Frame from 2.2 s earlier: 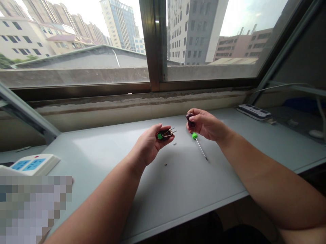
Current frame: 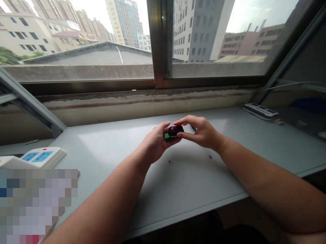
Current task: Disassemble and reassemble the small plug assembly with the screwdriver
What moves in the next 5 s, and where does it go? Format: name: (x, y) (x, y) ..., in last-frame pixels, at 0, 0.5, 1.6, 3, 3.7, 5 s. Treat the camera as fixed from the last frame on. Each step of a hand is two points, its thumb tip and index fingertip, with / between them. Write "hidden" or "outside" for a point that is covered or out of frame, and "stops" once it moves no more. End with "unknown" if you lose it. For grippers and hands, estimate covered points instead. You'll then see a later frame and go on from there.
dark plug body with metal prongs and green insert: (171, 137) (173, 138) (178, 129) (176, 130) (175, 133) (158, 125)
dark plug cover: (176, 130) (174, 133) (179, 127) (177, 127) (176, 130) (156, 120)
left hand: (170, 124)/(177, 127) (173, 126)/(175, 128) (182, 131)/(179, 128) (182, 133)/(176, 126) (182, 138)/(180, 129) (159, 123)/(157, 121)
right hand: (179, 136)/(174, 126) (176, 139)/(173, 132) (183, 133)/(181, 126) (181, 136)/(179, 126) (181, 134)/(183, 130) (176, 156)/(173, 160)

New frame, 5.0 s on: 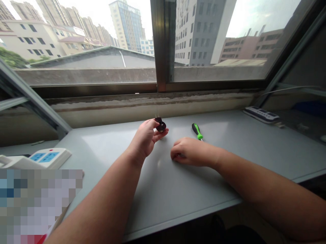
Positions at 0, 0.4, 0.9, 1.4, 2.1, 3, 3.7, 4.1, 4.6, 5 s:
dark plug body with metal prongs and green insert: (160, 127) (168, 132) (179, 136) (178, 135) (178, 136) (167, 122) (164, 118) (172, 127) (175, 129) (175, 129)
dark plug cover: (159, 122) (169, 129) (180, 134) (178, 133) (179, 134) (168, 120) (166, 117) (174, 125) (178, 127) (177, 128)
white round socket: hidden hidden hidden hidden hidden hidden (169, 137) (185, 114) (182, 120) (182, 121)
left hand: (161, 126)/(159, 123) (171, 129)/(168, 128) (185, 142)/(178, 134) (186, 142)/(179, 133) (186, 144)/(179, 134) (173, 124)/(165, 119) (168, 119)/(165, 116) (179, 130)/(172, 125) (185, 134)/(176, 127) (186, 133)/(175, 127)
right hand: (178, 158)/(175, 162) (182, 152)/(181, 154) (186, 138)/(185, 137) (186, 138)/(182, 137) (183, 138)/(184, 136) (180, 136)/(177, 132) (167, 141)/(162, 136) (186, 116)/(190, 116) (187, 123)/(191, 124) (185, 126)/(189, 124)

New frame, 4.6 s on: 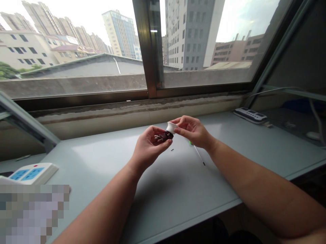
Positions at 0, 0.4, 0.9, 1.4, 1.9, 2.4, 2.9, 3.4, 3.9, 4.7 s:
dark plug body with metal prongs and green insert: (165, 137) (164, 137) (165, 137) (165, 136) (165, 137) (164, 137) (160, 136) (160, 141) (162, 142) (163, 144)
white round socket: (171, 127) (170, 128) (170, 128) (171, 128) (170, 130) (169, 129) (166, 128) (167, 134) (170, 136) (170, 137)
left hand: (174, 142)/(165, 135) (175, 141)/(165, 135) (174, 141)/(166, 134) (174, 141)/(166, 134) (174, 142)/(166, 135) (173, 140)/(166, 134) (170, 138)/(164, 127) (170, 142)/(169, 128) stops
right hand: (175, 131)/(180, 131) (174, 133)/(178, 131) (173, 133)/(177, 131) (173, 131)/(177, 131) (172, 136)/(178, 135) (171, 137)/(176, 136) (171, 136)/(172, 135) (172, 142)/(170, 141) (171, 145)/(167, 136) (169, 146)/(168, 134)

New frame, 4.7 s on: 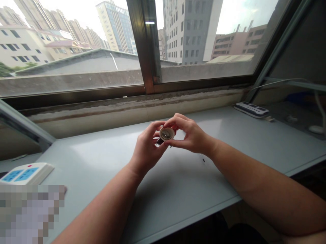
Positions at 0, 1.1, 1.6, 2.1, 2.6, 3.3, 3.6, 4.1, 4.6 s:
dark plug body with metal prongs and green insert: (160, 141) (159, 141) (166, 153) (169, 155) (169, 155) hidden hidden hidden hidden
white round socket: (167, 134) (165, 134) (174, 148) (177, 151) (178, 151) (176, 150) (176, 149) stops
green and black screwdriver: hidden (190, 135) (193, 130) (190, 111) (189, 115) (191, 114) (192, 114) (195, 115) (199, 110)
left hand: (172, 141)/(168, 126) (174, 141)/(162, 134) (181, 158)/(171, 147) (183, 161)/(173, 150) (183, 161)/(174, 152) (182, 160)/(173, 149) (183, 159)/(172, 149) stops
right hand: (166, 143)/(165, 131) (181, 119)/(187, 114) (187, 129)/(186, 116) (186, 121)/(193, 83) (183, 126)/(189, 87) (185, 124)/(191, 88) (186, 125)/(195, 90) (189, 127)/(199, 93) (198, 116)/(202, 95)

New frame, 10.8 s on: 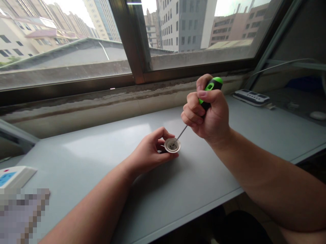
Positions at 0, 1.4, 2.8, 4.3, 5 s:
green and black screwdriver: (205, 100) (208, 100) (208, 100) (207, 101) (221, 92)
left hand: (180, 156)/(170, 144) (180, 156)/(171, 144) (181, 155)/(173, 150) (178, 156)/(172, 144) (177, 156)/(171, 145)
right hand: (195, 91)/(203, 93) (203, 86)/(208, 96) (207, 83)/(206, 96) (200, 91)/(204, 97) (229, 73)/(223, 89)

